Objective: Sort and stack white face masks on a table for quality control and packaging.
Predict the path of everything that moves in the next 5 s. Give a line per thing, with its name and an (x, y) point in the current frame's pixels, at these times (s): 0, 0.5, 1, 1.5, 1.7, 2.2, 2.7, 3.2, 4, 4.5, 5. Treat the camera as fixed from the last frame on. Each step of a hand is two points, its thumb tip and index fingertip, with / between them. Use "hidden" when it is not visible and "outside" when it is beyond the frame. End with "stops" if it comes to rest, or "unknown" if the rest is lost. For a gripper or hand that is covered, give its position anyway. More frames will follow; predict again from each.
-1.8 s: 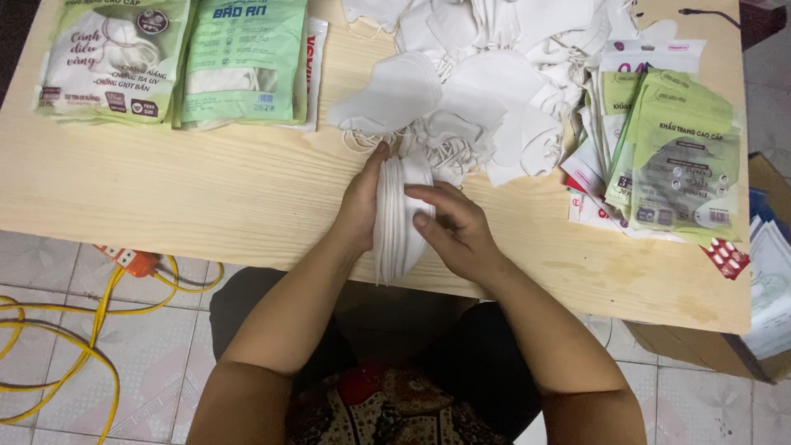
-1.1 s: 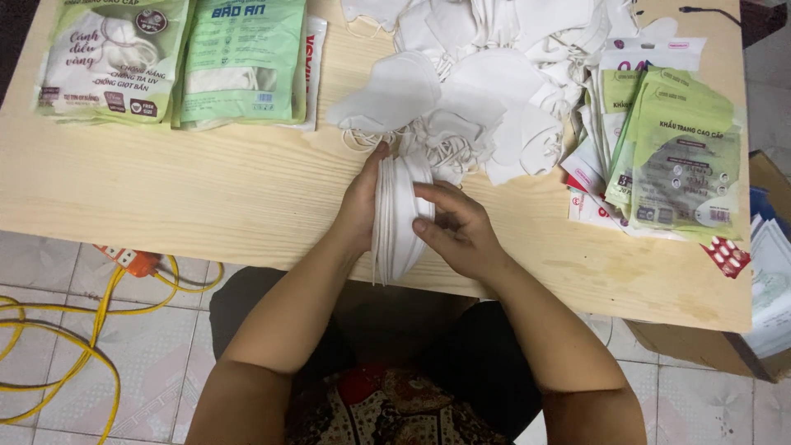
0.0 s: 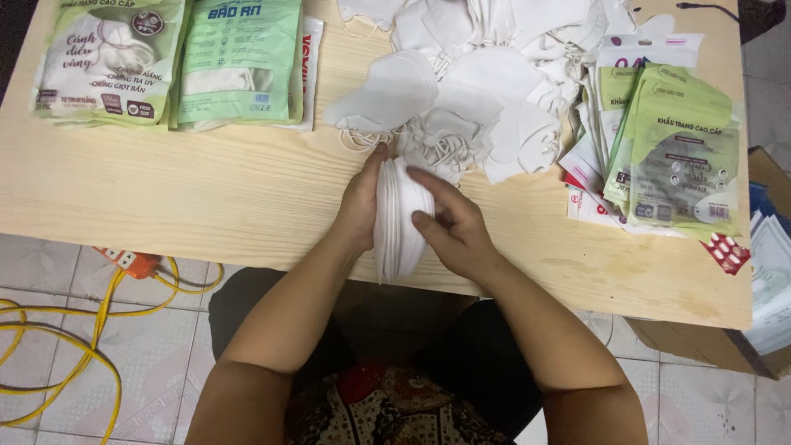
stack of folded white face masks: (400, 218) (401, 217) (400, 217) (400, 217) (401, 216) (403, 216) (429, 180) (448, 176) (338, 118) (316, 132) (350, 158)
light green mask pouch with clear window: (684, 162) (684, 162) (684, 162) (684, 162) (684, 162) (684, 162) (684, 162) (684, 162) (684, 156) (650, 138) (440, 188)
left hand: (391, 135)/(413, 156) (389, 133)/(410, 152) (387, 134)/(409, 155) (389, 132)/(409, 152) (387, 132)/(406, 152) (391, 136)/(409, 155) (383, 149)/(353, 116) (427, 210)/(426, 192) (346, 138)/(343, 139) (317, 153)/(321, 137) (348, 187)/(335, 154)
right hand: (419, 213)/(414, 174) (410, 220)/(409, 180) (404, 228)/(404, 186) (414, 214)/(408, 173) (409, 223)/(406, 187) (415, 223)/(425, 164) (465, 185)/(490, 143) (476, 214)/(492, 157) (633, 232)/(671, 190) (612, 196)/(617, 171) (461, 153)/(432, 147)

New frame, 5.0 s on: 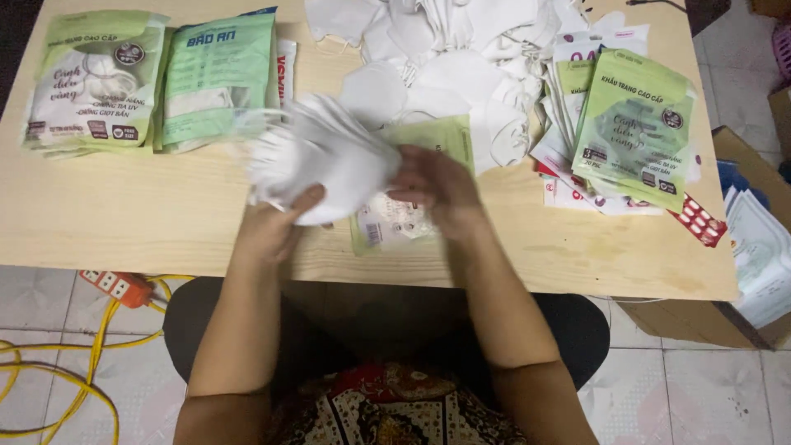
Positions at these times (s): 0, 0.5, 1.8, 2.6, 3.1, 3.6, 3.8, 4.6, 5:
stack of folded white face masks: (324, 163) (462, 188) (409, 210) (359, 236) (391, 261) (383, 257) stops
light green mask pouch with clear window: (414, 185) (402, 175) (350, 218) (349, 231) (395, 242) (390, 241) (385, 238) (390, 243) (390, 245)
left hand: (323, 190)/(310, 161) (420, 222)/(401, 182) (392, 212)/(380, 184) (404, 228)/(406, 185) (407, 229)/(368, 168) (347, 212)/(338, 202) (374, 219)/(376, 201) (410, 252)/(404, 223) (354, 244)/(315, 210)
right hand: (429, 150)/(403, 149) (473, 200)/(469, 169) (419, 216)/(414, 190) (399, 229)/(397, 217) (400, 218)/(398, 209) (384, 231)/(379, 225) (364, 232)/(362, 226) (415, 259)/(408, 232) (414, 262)/(409, 239)

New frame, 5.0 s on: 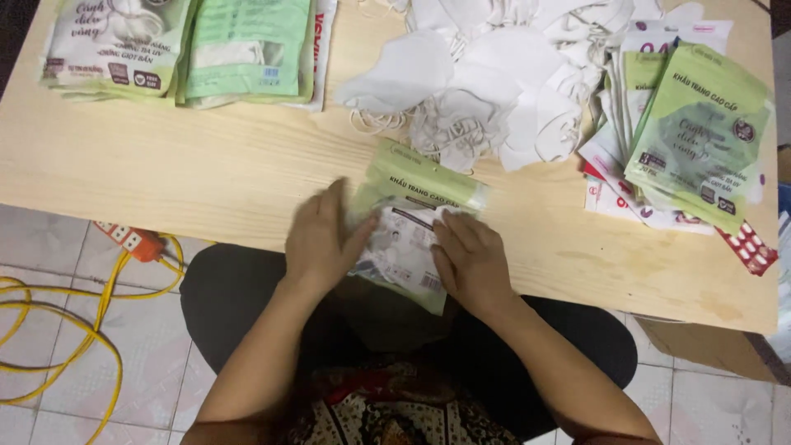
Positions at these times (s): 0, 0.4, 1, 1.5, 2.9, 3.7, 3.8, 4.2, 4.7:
stack of folded white face masks: (402, 245) (428, 229) (428, 237) (411, 212) (243, 14) stops
light green mask pouch with clear window: (413, 227) (441, 223) (423, 232) (415, 199) (243, 14) stops
left hand: (376, 222)/(338, 181) (463, 284)/(491, 248) (425, 251)/(411, 204) (368, 235)/(337, 182) (340, 137)/(311, 98) (358, 137)/(344, 99) (368, 140)/(358, 104) (410, 108)/(405, 81) (401, 129)/(403, 117)
right hand: (436, 249)/(434, 223) (478, 265)/(481, 200) (452, 210)/(446, 211) (460, 185)/(457, 185) (393, 16)/(397, 3) (479, 80)/(509, 31) (479, 101)/(510, 55) (478, 102)/(513, 56) (504, 86)/(507, 74)

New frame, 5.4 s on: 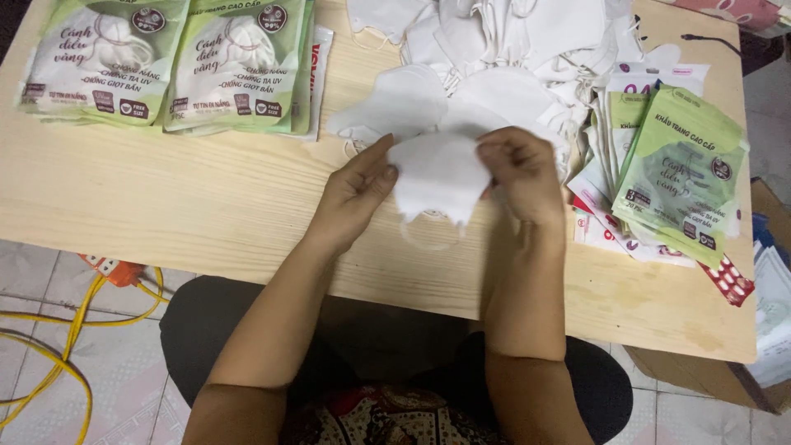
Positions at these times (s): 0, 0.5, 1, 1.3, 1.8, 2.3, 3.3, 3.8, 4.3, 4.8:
white face mask: (438, 176) (423, 218) (418, 208) (417, 197) (397, 185) (404, 189) (411, 203) (410, 194) (404, 183) (410, 187)
white face mask: hidden (492, 110) (491, 113) (489, 128) (429, 181) (419, 187) hidden hidden hidden hidden
small bunch of white face masks: hidden hidden hidden hidden hidden (473, 122) (473, 126) (502, 129) (417, 171) (418, 184)
left hand: (391, 166)/(390, 139) (400, 184)/(415, 180) (398, 180)/(413, 179) (389, 167)/(401, 164) (377, 156)/(394, 154) (381, 153)/(396, 149) (395, 169)/(407, 168) (381, 165)/(392, 160) (357, 157)/(372, 154) (360, 156)/(373, 156)
right hand: (481, 150)/(480, 142) (476, 143)/(512, 107) (474, 151)/(508, 113) (508, 127)/(516, 125) (449, 165)/(461, 155) (431, 174)/(443, 166) (470, 155)/(499, 122) (516, 140)/(548, 106) (441, 172)/(448, 161) (429, 185)/(437, 177)

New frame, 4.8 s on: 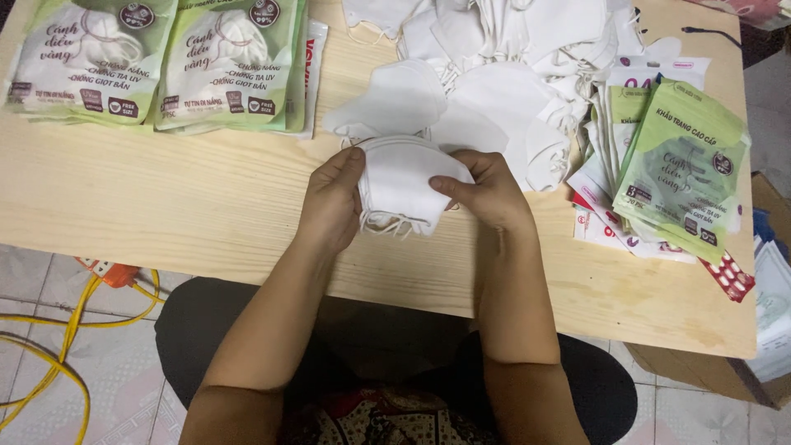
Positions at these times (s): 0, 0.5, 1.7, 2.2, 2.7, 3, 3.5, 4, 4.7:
white face mask: (405, 185) (406, 186) (395, 180) (403, 181) (378, 177) (406, 191) (398, 184) (390, 170) (410, 199)
white face mask: (476, 120) (476, 120) (446, 177) (413, 179) hidden hidden hidden hidden hidden
small bunch of white face masks: hidden hidden hidden (476, 128) (476, 128) (471, 136) (481, 148) (466, 151) (478, 132)
left hand: (354, 155)/(368, 154) (366, 140)/(386, 144) (371, 159)/(379, 149) (382, 157)/(387, 140) (347, 161)/(350, 133) (382, 174)/(387, 153) (375, 167)/(381, 145) (359, 157)/(367, 136) (396, 181)/(413, 160)
right hand: (425, 184)/(433, 175) (426, 186)/(434, 179) (460, 175)/(469, 154) (422, 174)/(425, 157) (464, 149)/(504, 107) (480, 140)/(498, 116) (521, 132)/(524, 130) (514, 149)/(505, 130) (448, 197)/(436, 189)

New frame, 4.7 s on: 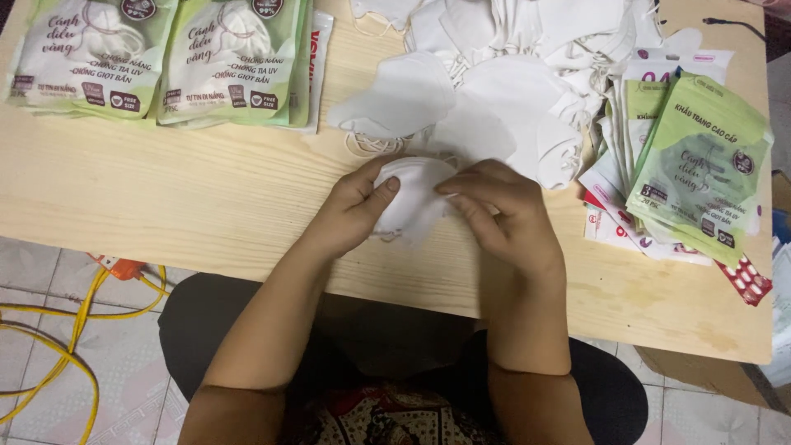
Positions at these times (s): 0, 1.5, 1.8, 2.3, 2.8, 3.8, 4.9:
white face mask: (412, 198) (389, 204) (387, 196) (379, 186) (369, 183) (398, 198) (389, 197)
small bunch of white face masks: (482, 130) (476, 128) (494, 137) (494, 150) (469, 158) (486, 161) (439, 206)
left hand: (397, 179)/(415, 158) (369, 169)/(386, 156) (369, 162)/(380, 148) (353, 153)/(365, 143) (348, 150)/(360, 138) (385, 167)/(394, 156) (391, 165)/(401, 154)
right hand: (451, 196)/(438, 188) (472, 157)/(516, 111) (513, 142)/(520, 131) (527, 144)/(537, 109) (472, 167)/(471, 119) (512, 143)/(506, 127) (443, 182)/(446, 170)

